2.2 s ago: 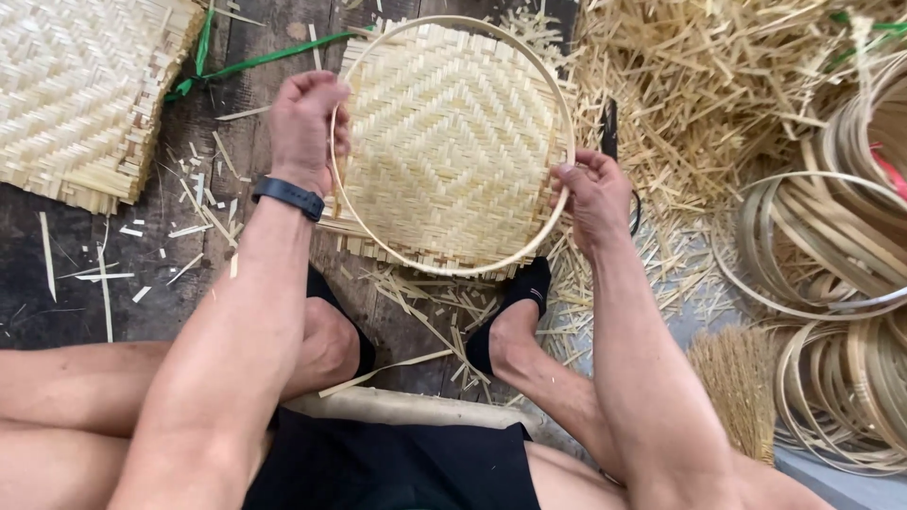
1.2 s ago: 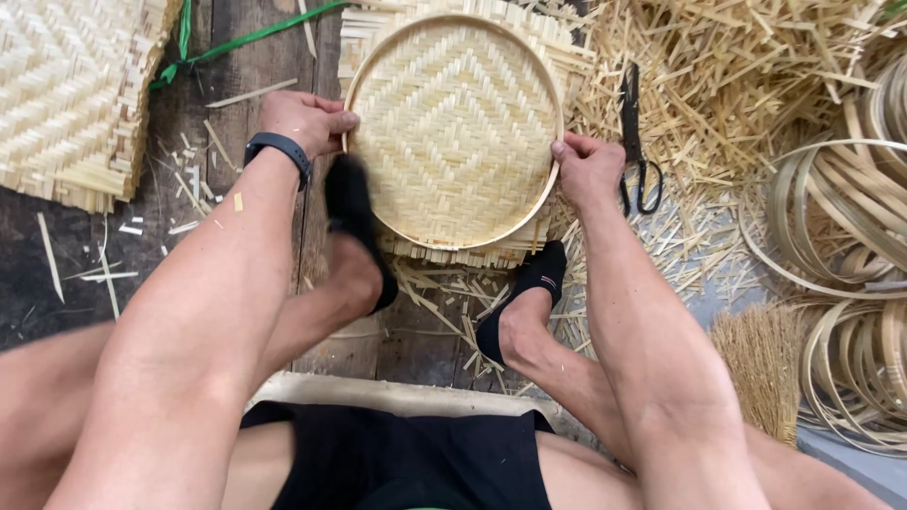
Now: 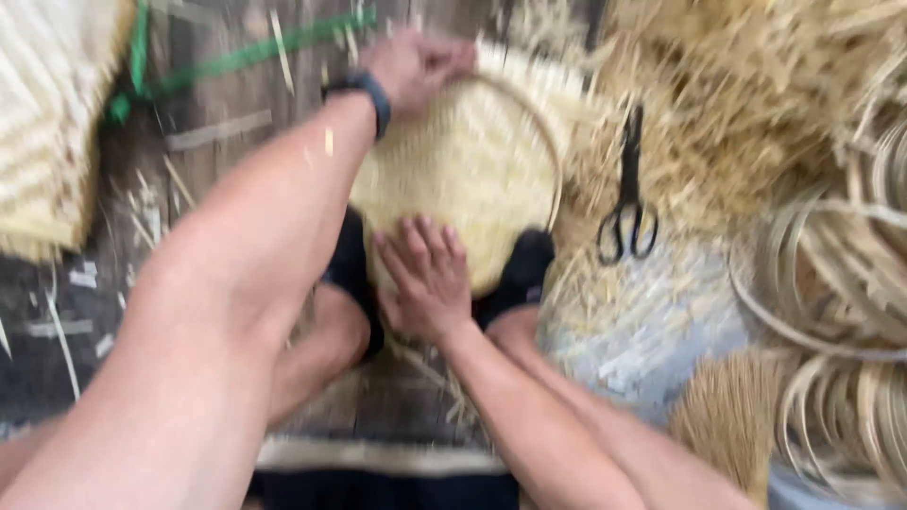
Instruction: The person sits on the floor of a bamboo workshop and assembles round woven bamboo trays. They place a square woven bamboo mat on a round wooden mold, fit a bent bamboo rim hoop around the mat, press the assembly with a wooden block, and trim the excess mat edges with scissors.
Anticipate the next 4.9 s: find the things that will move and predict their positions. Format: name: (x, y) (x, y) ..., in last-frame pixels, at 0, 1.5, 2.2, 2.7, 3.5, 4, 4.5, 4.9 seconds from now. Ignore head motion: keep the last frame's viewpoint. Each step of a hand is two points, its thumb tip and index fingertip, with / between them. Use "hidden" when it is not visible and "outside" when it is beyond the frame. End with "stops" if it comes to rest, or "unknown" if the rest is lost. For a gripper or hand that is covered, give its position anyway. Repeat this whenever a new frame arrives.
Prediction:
bamboo rim hoop: (456, 191) (440, 198) (440, 223) (479, 206) (467, 225) (466, 220) stops
woven bamboo mat: (456, 191) (440, 195) (440, 220) (480, 206) (468, 225) (468, 220) stops
round wooden mold: hidden hidden hidden (479, 209) (467, 227) (466, 220) stops
black scissors: (629, 194) (629, 194) (629, 194) (629, 194) (629, 194) (616, 233) (570, 226) (565, 196)
left hand: (471, 68)/(467, 65) (310, 82)/(310, 120) (310, 160)/(321, 182) (349, 123)/(359, 148) (430, 240)/(422, 181) (524, 241)/(487, 171) (515, 263)/(514, 184) (509, 267)/(524, 188)
right hand: (385, 290)/(380, 232) (623, 138)/(614, 126) (554, 211)/(521, 215) (607, 213)/(564, 198) (500, 216)/(517, 171) (592, 282)/(610, 266) (561, 275)/(587, 269) (575, 235)/(592, 227)

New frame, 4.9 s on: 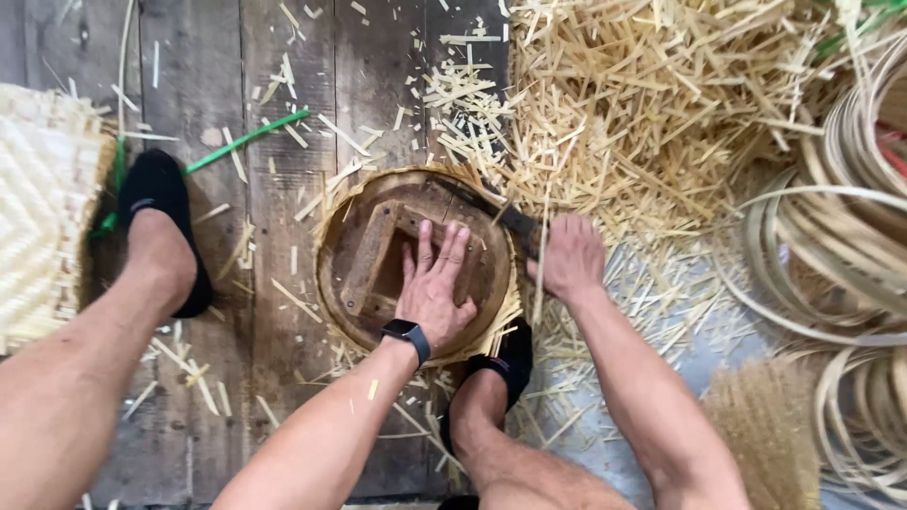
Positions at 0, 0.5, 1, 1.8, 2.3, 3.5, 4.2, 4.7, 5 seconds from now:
bamboo rim hoop: (415, 264) (410, 267) (403, 259) (397, 269) (387, 273) (398, 270) (397, 267) stops
woven bamboo mat: (415, 264) (410, 267) (403, 259) (397, 269) (385, 273) (398, 267) (397, 265) (399, 265) hidden
round wooden mold: (415, 264) (409, 267) (401, 259) (395, 269) (385, 273) (396, 270) stops
black scissors: (513, 222) (508, 217) (502, 217) (560, 235) (545, 243) (493, 224) (499, 221) (504, 231) (507, 219)
left hand: (469, 303)/(462, 226) (438, 327)/(473, 255) (462, 287)/(421, 229) (416, 340)/(434, 263) (445, 284)/(387, 212) (406, 339)/(456, 271) (460, 316)/(425, 247) (454, 330)/(429, 252) (452, 334)/(434, 255)
right hand: (546, 253)/(560, 244) (542, 252)/(558, 242) (533, 256)/(557, 243) (575, 246)/(596, 255) (560, 258)/(582, 263) (532, 248)/(551, 237) (539, 241)/(553, 248) (528, 250)/(549, 261) (526, 246)/(554, 233)

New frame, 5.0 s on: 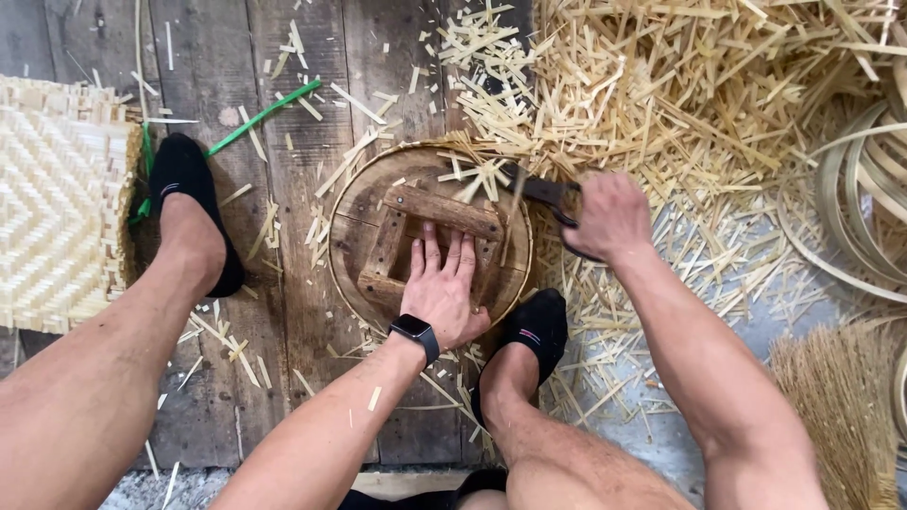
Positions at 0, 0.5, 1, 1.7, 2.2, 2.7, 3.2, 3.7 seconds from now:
bamboo rim hoop: (429, 244) (426, 246) (419, 244) (428, 253) (434, 246) (418, 264) (428, 232) (422, 215)
round wooden mold: (429, 246) (426, 248) (418, 246) (424, 260) (424, 260) (424, 260) (427, 236) (422, 219)
black scissors: (543, 191) (573, 203) (607, 198) (625, 186) stops
left hand: (483, 316)/(463, 234) (440, 328)/(463, 254) (393, 324)/(445, 275) (505, 183)/(492, 178) (478, 138)/(466, 126) (359, 180)/(349, 172) (340, 273)/(339, 275) (378, 300)/(371, 302)
right hand: (565, 219)/(596, 204) (594, 228)/(628, 220) (623, 218)/(651, 236) (514, 276)/(528, 264) (603, 227)/(594, 221) (518, 285)/(528, 268) (528, 256)/(532, 247) (516, 257)/(519, 260)

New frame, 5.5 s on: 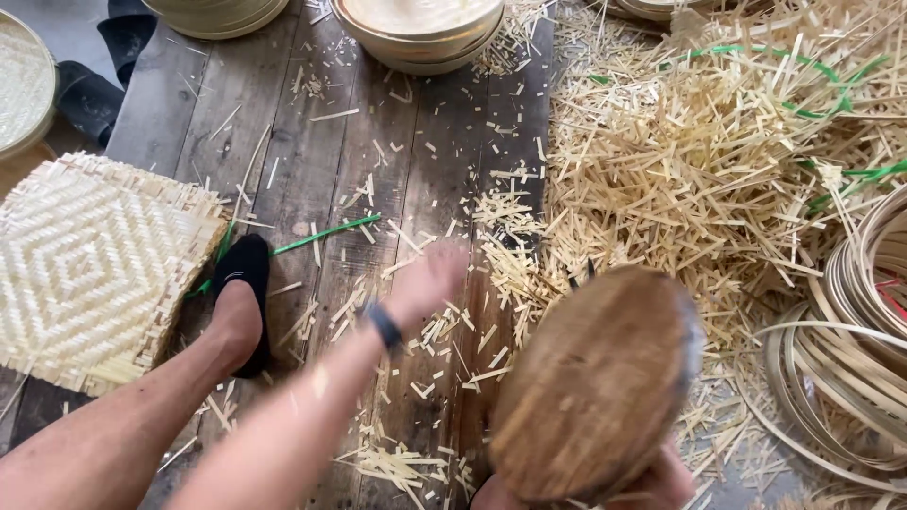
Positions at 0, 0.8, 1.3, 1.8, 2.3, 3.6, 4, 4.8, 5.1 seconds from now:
round wooden mold: (595, 385) (439, 340) (438, 343) (436, 399) hidden hidden hidden hidden hidden
woven bamboo mat: (92, 269) (65, 262) (92, 263) (393, 248) (435, 341) (417, 327) (439, 332) stops
bamboo rim hoop: (843, 404) (843, 404) (843, 404) (843, 404) (843, 404) (843, 404) (887, 415) outside outside
bundle of bamboo hoops with red tie: (872, 269) (872, 269) (872, 269) (872, 269) (872, 269) (872, 269) (872, 269) outside outside
left hand: (459, 250)/(459, 244) (184, 304)/(138, 295) (135, 280)/(127, 280) (362, 372)/(378, 361) (353, 338)/(338, 332) (331, 332)/(324, 319) (447, 391)/(456, 315) (454, 403)/(459, 328) (452, 398)/(456, 327)
right hand: (584, 506)/(584, 473) (512, 387)/(494, 402) (510, 391)/(494, 405) (572, 359)/(539, 354) (509, 374)/(514, 359) (429, 382)/(441, 334) (834, 383)/(883, 366) outside outside

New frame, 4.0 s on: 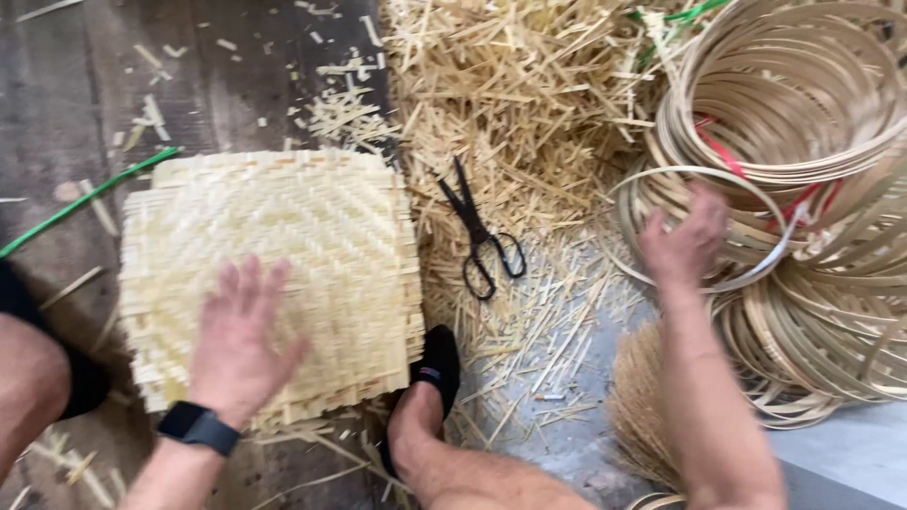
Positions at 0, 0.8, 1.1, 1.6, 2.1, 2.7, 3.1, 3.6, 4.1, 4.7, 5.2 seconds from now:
bamboo rim hoop: (697, 229) (729, 207) (755, 157) (616, 402) (674, 259) (215, 462) outside outside (194, 389) (215, 333) (227, 332)
bundle of bamboo hoops with red tie: (787, 92) (879, 49) (903, 83) (603, 299) (577, 312) stops
left hand: (306, 341)/(284, 256) (324, 347)/(303, 266) (319, 343)/(298, 267) (322, 340)/(295, 266) (329, 345)/(295, 271) (105, 264)/(159, 285) (77, 284)/(119, 314) (77, 277)/(119, 315) (99, 287)/(144, 306) (150, 311)/(137, 302) (158, 317)/(147, 311)
right hand: (660, 211)/(694, 185) (788, 186)/(790, 174) (825, 238)/(818, 227) (707, 384)/(701, 371) (852, 271)/(793, 310) (489, 170)/(434, 205) (425, 190)/(423, 229) (433, 219)/(423, 255) (434, 231)/(403, 250) (384, 259)/(386, 233) (390, 255)/(392, 242)

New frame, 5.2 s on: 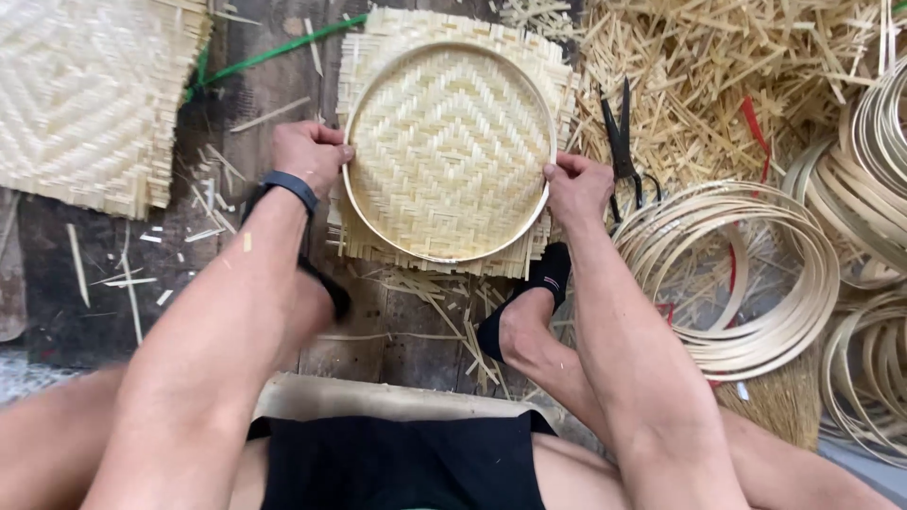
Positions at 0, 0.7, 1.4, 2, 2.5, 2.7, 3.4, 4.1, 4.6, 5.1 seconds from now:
round wooden mold: hidden hidden hidden hidden hidden hidden (498, 94) (454, 168) (461, 158) (465, 148)
black scissors: (624, 163) (624, 163) (624, 163) (624, 163) (624, 163) (624, 163) (624, 163) (624, 163) (599, 183) (597, 188)
woven bamboo mat: (453, 144) (453, 144) (467, 150) (449, 166) (442, 170) (444, 164) (494, 97) (454, 166) (462, 158) (465, 148)
bamboo rim hoop: (449, 152) (450, 160) (459, 172) (448, 172) (441, 176) (443, 169) (494, 101) (454, 170) (461, 158) (465, 148)
left hand: (350, 150)/(345, 142) (353, 153)/(347, 146) (476, 44)/(480, 49) (476, 66)/(454, 84) (393, 45)/(386, 70) (350, 79)/(348, 123) (390, 71)/(386, 71) (432, 176)/(396, 108) (451, 82)/(435, 47) (452, 104)/(439, 47)
right hand: (551, 167)/(557, 157) (547, 182)/(551, 172) (417, 223)/(416, 189) (530, 72)/(525, 92) (546, 120)/(530, 146) (552, 124)/(533, 157) (616, 92)/(604, 113) (482, 172)/(521, 119) (587, 217)/(616, 199) (585, 229)/(606, 223)

